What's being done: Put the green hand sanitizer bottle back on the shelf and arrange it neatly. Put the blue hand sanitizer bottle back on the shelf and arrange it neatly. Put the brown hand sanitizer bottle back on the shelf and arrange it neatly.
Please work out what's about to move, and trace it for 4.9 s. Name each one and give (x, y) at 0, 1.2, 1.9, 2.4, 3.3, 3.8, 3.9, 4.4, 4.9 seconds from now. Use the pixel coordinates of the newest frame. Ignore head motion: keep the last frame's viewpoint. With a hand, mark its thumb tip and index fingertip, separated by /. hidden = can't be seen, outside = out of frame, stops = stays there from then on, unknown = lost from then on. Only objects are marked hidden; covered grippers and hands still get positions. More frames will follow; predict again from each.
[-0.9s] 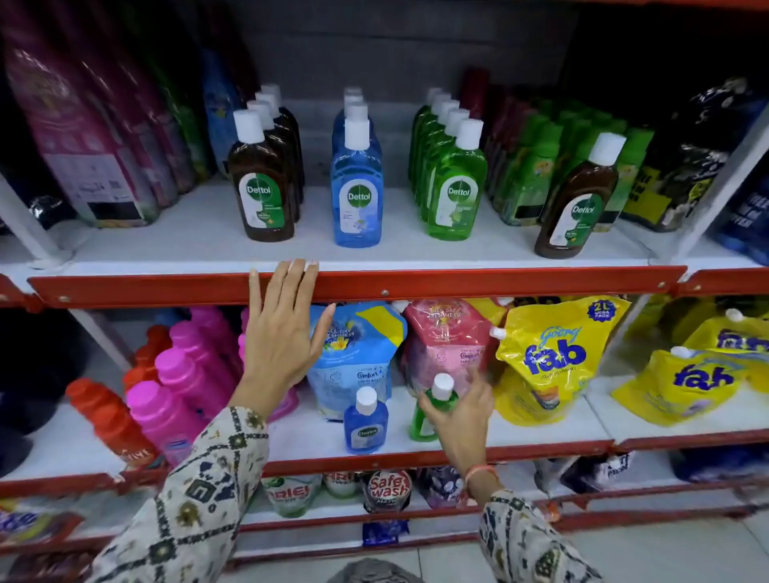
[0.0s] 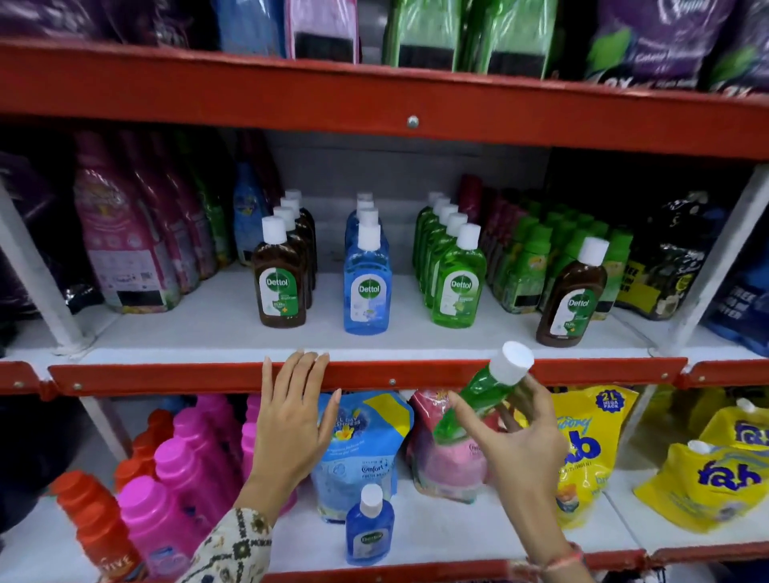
green Dettol bottle: (479, 396) (470, 301) stops
blue Dettol bottle: (369, 529) (369, 529) (366, 528) (377, 511) (382, 301) (378, 304) stops
left hand: (335, 390)/(322, 358) (331, 386)/(322, 360) (328, 386)/(320, 357) (327, 388)/(321, 356) (327, 389)/(323, 357) (332, 387)/(322, 359) (333, 383)/(321, 359) (337, 380)/(321, 365) (340, 375)/(324, 366)
right hand: (455, 404)/(506, 369) (446, 312)/(497, 286) (334, 547)/(387, 512) (353, 522)/(396, 502) (356, 297)/(406, 285) (361, 310)/(406, 288) (386, 312)/(423, 288) (538, 319)/(584, 307) (541, 307)/(597, 304)

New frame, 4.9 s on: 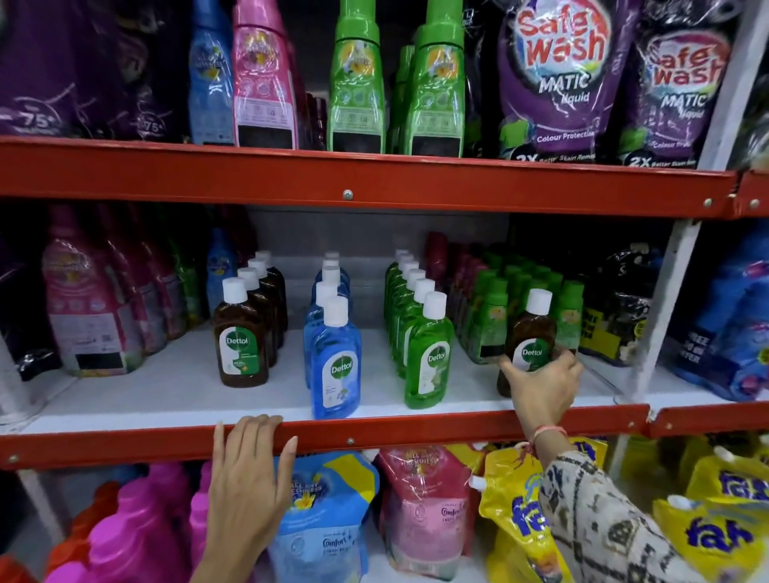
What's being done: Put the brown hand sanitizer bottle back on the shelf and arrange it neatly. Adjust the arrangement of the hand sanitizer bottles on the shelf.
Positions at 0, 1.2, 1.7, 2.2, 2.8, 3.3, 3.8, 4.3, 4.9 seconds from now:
brown Dettol bottle: (529, 345) (235, 359) (206, 358) (222, 363) stops
left hand: (290, 436)/(279, 427) (185, 437)/(180, 400) (126, 390)/(189, 347) (126, 387)/(172, 347) (270, 369)/(316, 367) (270, 360)/(303, 358) (256, 378)/(287, 359) (391, 346)/(406, 356) (390, 335)/(412, 353)
right hand: (501, 357)/(555, 353) (199, 378)/(258, 356) (231, 348)/(245, 402) (236, 365)/(245, 368) (357, 338)/(351, 381) (352, 346)/(356, 383) (377, 366)/(364, 368) (458, 331)/(431, 346) (452, 345)/(435, 375)

